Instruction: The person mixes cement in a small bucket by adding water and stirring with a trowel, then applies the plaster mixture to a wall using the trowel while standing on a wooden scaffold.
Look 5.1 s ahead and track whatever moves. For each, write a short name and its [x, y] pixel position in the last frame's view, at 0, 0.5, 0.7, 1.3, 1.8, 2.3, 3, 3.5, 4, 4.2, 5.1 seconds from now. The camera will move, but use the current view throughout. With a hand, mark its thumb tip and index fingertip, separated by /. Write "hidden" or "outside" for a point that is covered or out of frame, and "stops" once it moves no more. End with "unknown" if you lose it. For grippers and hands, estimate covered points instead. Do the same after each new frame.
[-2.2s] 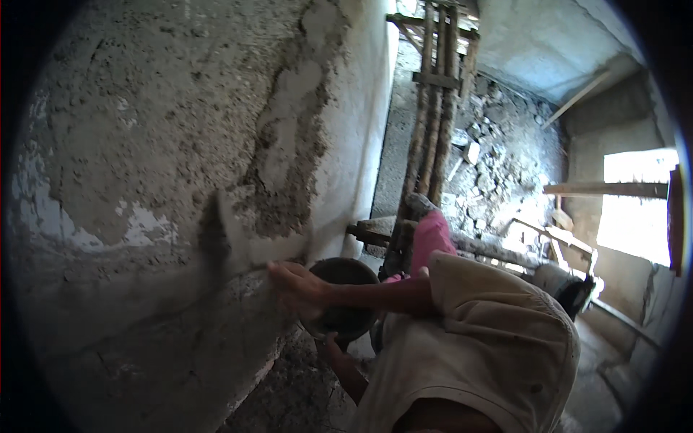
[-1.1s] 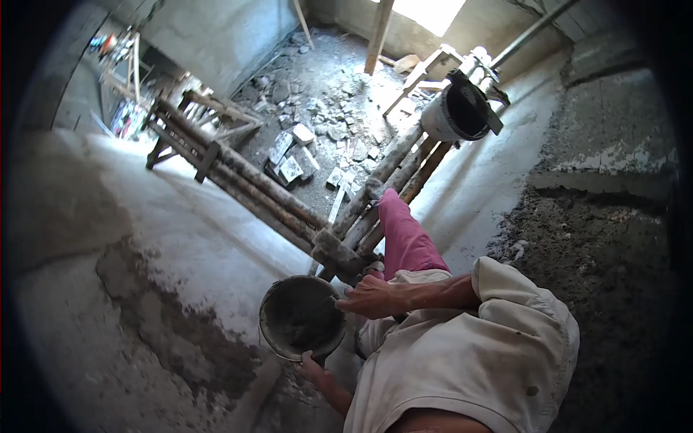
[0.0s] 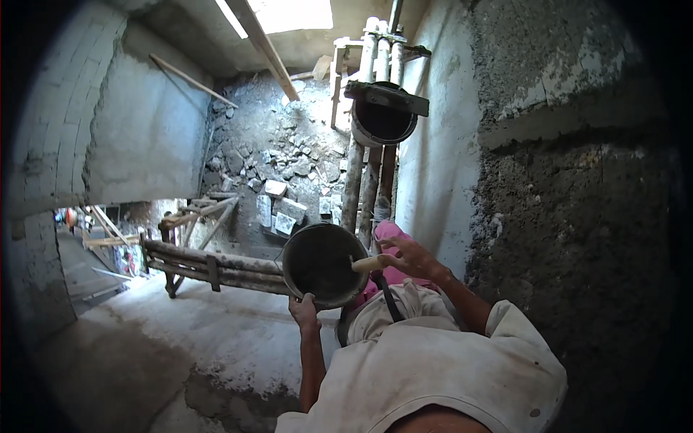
small dark cement bucket: [325, 265] [363, 205] [376, 188] [367, 174] stops
wooden-handled trowel: [351, 265] [385, 210] [388, 189] [378, 171] [377, 172] [378, 171] [379, 159] [379, 159] [378, 173] [377, 177] [371, 173]
small translucent plastic cup: hidden hidden hidden hidden hidden [380, 124] [362, 165] [359, 174] [367, 112] [371, 107] hidden
left hand: [311, 297]/[301, 284] [341, 221]/[334, 208] [353, 196]/[350, 184] [347, 165]/[352, 153] [374, 138]/[381, 131] [375, 126]/[380, 125] [359, 175]/[368, 169] [357, 183]/[365, 178] [364, 124]/[371, 116] [372, 118]/[379, 110] [350, 157]/[348, 162]
right hand: [380, 262]/[381, 243] [404, 226]/[409, 213] [396, 201]/[403, 193] [378, 178]/[384, 173] [374, 174]/[382, 170] [373, 172]/[381, 169] [376, 161]/[383, 158] [375, 159]/[382, 156] [381, 175]/[382, 170] [384, 184]/[383, 179] [380, 178]/[379, 175]

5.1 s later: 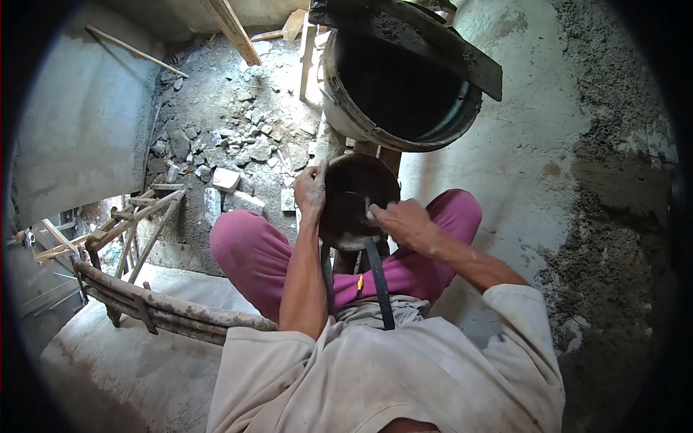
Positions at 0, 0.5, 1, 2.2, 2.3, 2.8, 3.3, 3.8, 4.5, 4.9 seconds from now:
small dark cement bucket: [356, 201] [358, 202] [355, 196] [361, 189] [360, 189] [361, 188] [355, 185] [350, 185] [339, 181] [336, 180]
wooden-handled trowel: [367, 208] [388, 199] [358, 225] [382, 199] [379, 205] [358, 191] [379, 186] [343, 212] [359, 202] [354, 186]
left hand: [324, 162]/[318, 171] [329, 163]/[325, 168] [323, 159]/[320, 170] [320, 159]/[322, 169] [321, 159]/[323, 170] [322, 157]/[323, 167] [320, 156]/[319, 164] [310, 157]/[312, 166] [290, 158]/[296, 170] [286, 157]/[293, 169]
right hand: [386, 220]/[384, 213] [400, 215]/[393, 205] [361, 251]/[366, 249] [393, 211]/[386, 201] [393, 220]/[383, 209] [388, 203]/[374, 202] [397, 202]/[387, 187] [355, 228]/[352, 219] [373, 223]/[369, 206] [369, 209]/[363, 189]

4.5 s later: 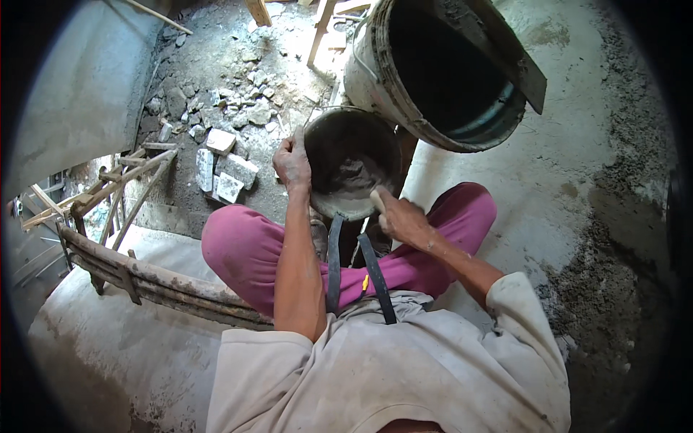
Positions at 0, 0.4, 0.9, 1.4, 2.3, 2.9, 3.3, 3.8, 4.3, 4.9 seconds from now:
wooden-handled trowel: [370, 188] [371, 173] [359, 187] [387, 178] [384, 176] [368, 196] [387, 162] [362, 175] [363, 199] [372, 144]
left hand: [299, 131]/[303, 144] [293, 129]/[300, 143] [296, 131]/[300, 144] [318, 134]/[319, 144] [309, 138]/[315, 148] [303, 142]/[310, 153] [301, 139]/[309, 153] [302, 136]/[308, 147] [298, 138]/[306, 151] [299, 137]/[306, 153]
right hand: [383, 213]/[380, 194] [385, 201]/[380, 178] [388, 213]/[374, 196] [401, 200]/[392, 175] [399, 203]/[386, 182] [383, 225]/[375, 197] [397, 196]/[391, 178] [382, 199]/[379, 189] [402, 216]/[387, 200] [396, 189]/[386, 176]

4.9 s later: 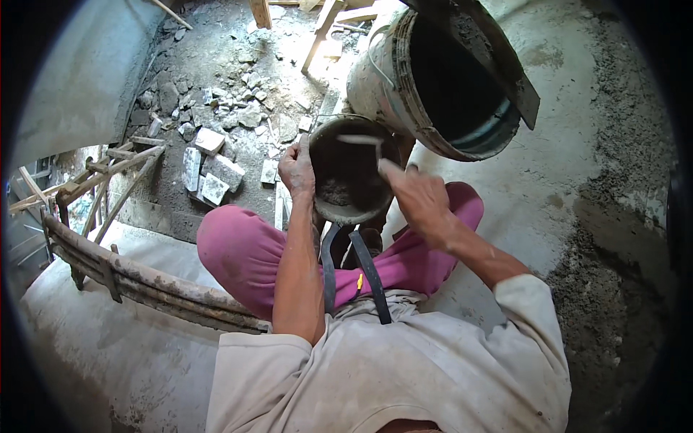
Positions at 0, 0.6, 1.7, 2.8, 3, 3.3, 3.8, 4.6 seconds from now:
small dark cement bucket: [352, 169] [354, 170] [354, 172] [360, 172] [364, 172] [359, 182] [239, 289] outside
wooden-handled trowel: [377, 149] [387, 162] [374, 203] [410, 170] [413, 178] [413, 221] [527, 412] hidden
left hand: [304, 138]/[308, 154] [308, 137]/[312, 151] [308, 140]/[312, 154] [326, 153]/[304, 147] [329, 171]/[309, 141] [329, 186]/[321, 155] [235, 347]/[226, 334] outside
right hand: [397, 194]/[388, 181] [400, 189]/[401, 177] [394, 197]/[402, 220] [443, 210]/[440, 186] [438, 234]/[439, 206] [449, 302]/[444, 272] outside/[528, 429] unknown

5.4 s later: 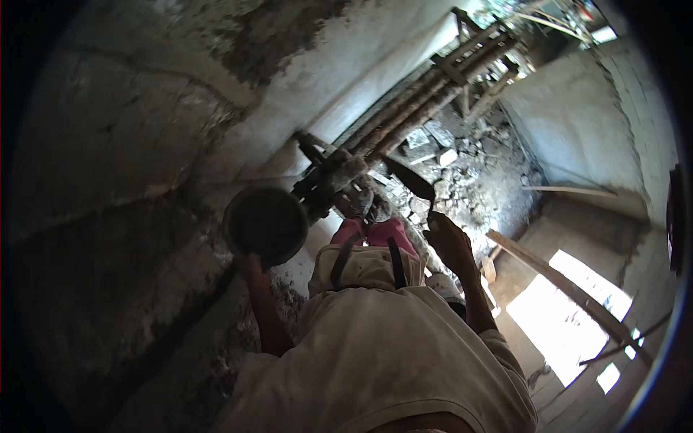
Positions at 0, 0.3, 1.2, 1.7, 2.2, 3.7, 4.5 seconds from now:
small dark cement bucket: [265, 225] [289, 200] [298, 170] [277, 159] [260, 155] [259, 139] [234, 151]
wooden-handled trowel: [420, 189] [372, 173] [324, 201] [279, 183] [350, 159] [271, 159] [386, 91]
left hand: [261, 250]/[258, 248] [266, 235]/[264, 235] [265, 180]/[269, 162] [245, 169]/[249, 154] [228, 170]/[223, 163] [225, 148]/[227, 136] [207, 168]/[205, 168]
right hand: [430, 233]/[436, 218] [399, 216]/[399, 197] [326, 213]/[331, 207] [279, 208]/[287, 206] [307, 177]/[318, 178] [263, 178]/[272, 179] [326, 83]/[343, 89]

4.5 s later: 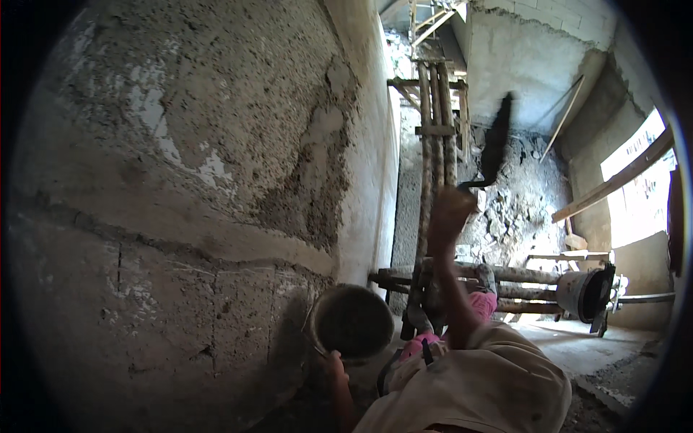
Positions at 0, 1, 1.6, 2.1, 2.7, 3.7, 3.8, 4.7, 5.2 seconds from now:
small dark cement bucket: [352, 324] [391, 304] [370, 294] [358, 321] [366, 329] [402, 304] [403, 301] [378, 311] [369, 311]
wooden-handled trowel: [489, 162] [410, 319] [457, 236] [123, 293] [278, 268] [413, 322] [410, 322] [403, 134] [396, 265]
left hand: [336, 353]/[330, 355] [367, 327]/[354, 312] [353, 325]/[347, 324] [345, 353]/[332, 349] [350, 367]/[337, 364] [371, 329]/[362, 312] [375, 323]/[368, 304] [360, 346]/[343, 343] [346, 342]/[332, 340]
right hand: [440, 192]/[454, 189] [419, 328]/[423, 326] [461, 290]/[460, 282] [202, 338]/[197, 306] [282, 288]/[273, 294] [427, 332]/[427, 326] [425, 333]/[423, 333] [357, 171]/[371, 161] [425, 294]/[421, 278]

